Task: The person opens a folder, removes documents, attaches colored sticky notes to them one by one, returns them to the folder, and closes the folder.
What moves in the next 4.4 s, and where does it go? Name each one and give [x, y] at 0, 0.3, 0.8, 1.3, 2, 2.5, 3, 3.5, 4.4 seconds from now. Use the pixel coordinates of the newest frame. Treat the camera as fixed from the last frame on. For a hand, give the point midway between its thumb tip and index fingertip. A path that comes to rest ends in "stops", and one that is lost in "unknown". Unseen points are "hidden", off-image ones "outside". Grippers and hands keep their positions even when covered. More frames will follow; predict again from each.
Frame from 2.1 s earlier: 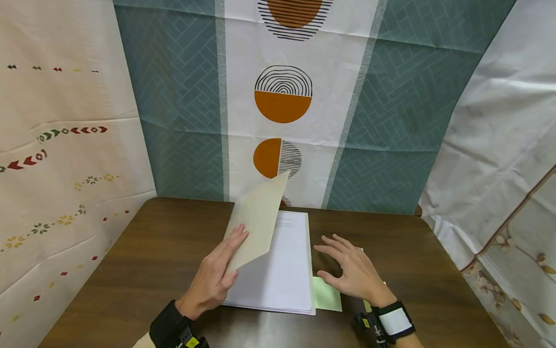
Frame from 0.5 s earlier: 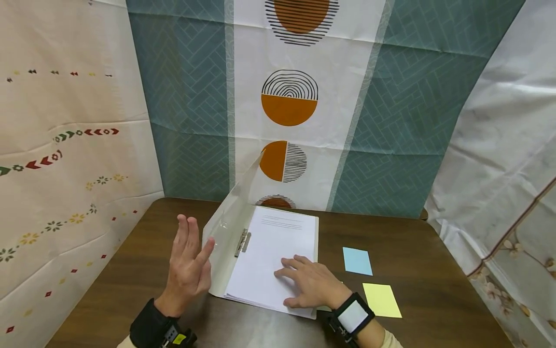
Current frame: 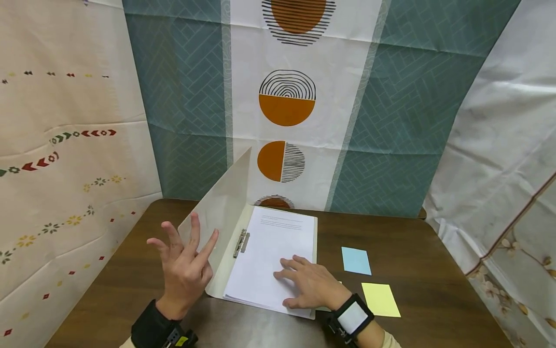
cream folder with metal clip: [231, 232] [227, 236] [225, 241] [227, 247] [254, 257] [258, 257] [258, 253] stops
stack of white documents: [272, 259] [272, 259] [272, 259] [272, 259] [308, 265] [302, 270] stops
left hand: [204, 239] [181, 236] [181, 258] [197, 275] [226, 286] [232, 288] [249, 281] [267, 284] [267, 296]
right hand: [276, 292] [277, 292] [277, 292] [279, 293] [312, 299] stops

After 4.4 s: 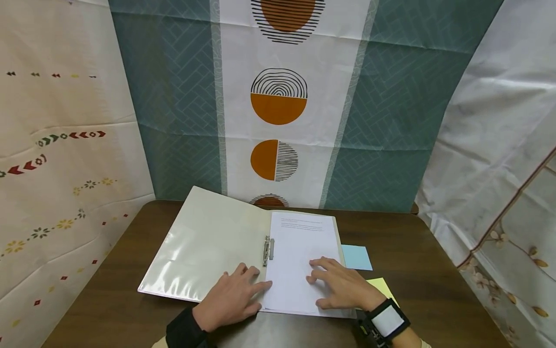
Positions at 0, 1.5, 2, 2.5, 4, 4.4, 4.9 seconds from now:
right hand: [311, 297] [269, 252] [261, 258] [261, 262] [262, 268] stops

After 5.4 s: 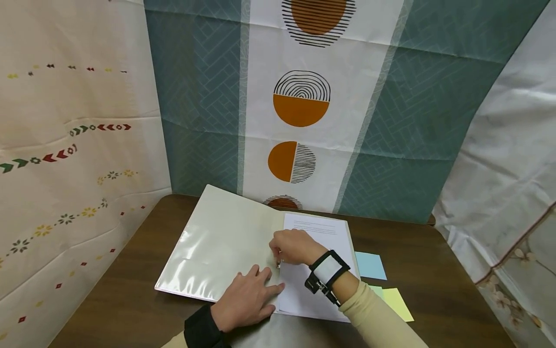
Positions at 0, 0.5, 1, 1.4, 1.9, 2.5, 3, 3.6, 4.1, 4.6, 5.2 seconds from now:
right hand: [276, 259] [279, 246] [278, 232] [283, 230] [278, 230] [275, 233] [278, 229] [311, 233] [335, 243] [345, 239] [343, 244]

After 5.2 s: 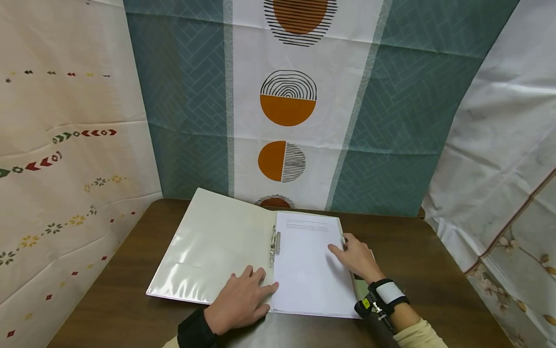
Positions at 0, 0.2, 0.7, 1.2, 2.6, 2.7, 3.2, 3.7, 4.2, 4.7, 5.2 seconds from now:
cream folder with metal clip: [256, 252] [256, 252] [256, 252] [256, 252] [256, 252] [256, 252] [257, 253] [241, 248] [223, 244] [210, 243] [209, 242]
stack of white documents: [312, 262] [312, 262] [313, 261] [313, 261] [338, 252] [342, 252] [341, 251] [338, 250] [347, 248] [350, 248] [334, 256]
left hand: [271, 297] [271, 297] [271, 297] [271, 296] [273, 295] [274, 296] [271, 295] [253, 288] [233, 282] [218, 280] [219, 280]
right hand: [335, 241] [334, 242] [336, 239] [335, 243] [363, 242] [366, 243] [367, 242] [362, 242] [373, 238] [375, 240] [358, 247]

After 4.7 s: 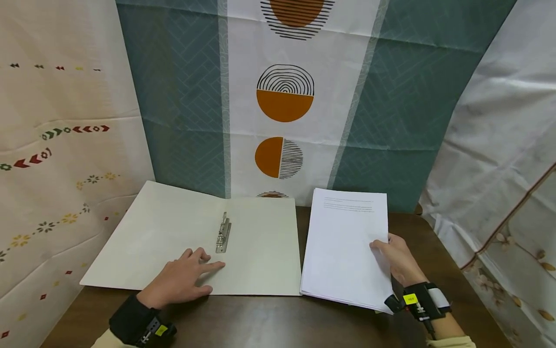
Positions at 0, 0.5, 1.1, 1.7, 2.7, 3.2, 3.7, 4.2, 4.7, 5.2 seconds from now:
stack of white documents: [347, 246] [331, 253] [302, 275] [290, 280] [283, 290] stops
right hand: [373, 237] [355, 244] [324, 265] [313, 269] [305, 282] [312, 282] [316, 282] [320, 277] [345, 275] [373, 286]

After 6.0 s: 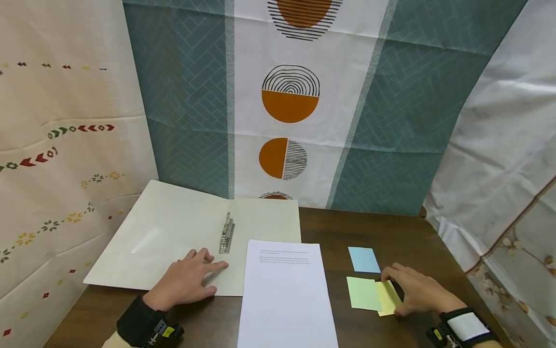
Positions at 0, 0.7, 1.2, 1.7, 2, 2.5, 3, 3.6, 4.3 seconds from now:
yellow sticky note: [388, 298] [394, 299] [398, 293] [401, 276] [396, 276] [372, 262] [350, 252] [344, 252] [322, 243]
left hand: [218, 278] [218, 279] [219, 278] [219, 274] [219, 274] [239, 267] [249, 260] [253, 254] [285, 248]
right hand: [386, 299] [395, 306] [401, 305] [400, 290] [397, 288] [361, 273] [337, 259] [330, 258] [303, 250]

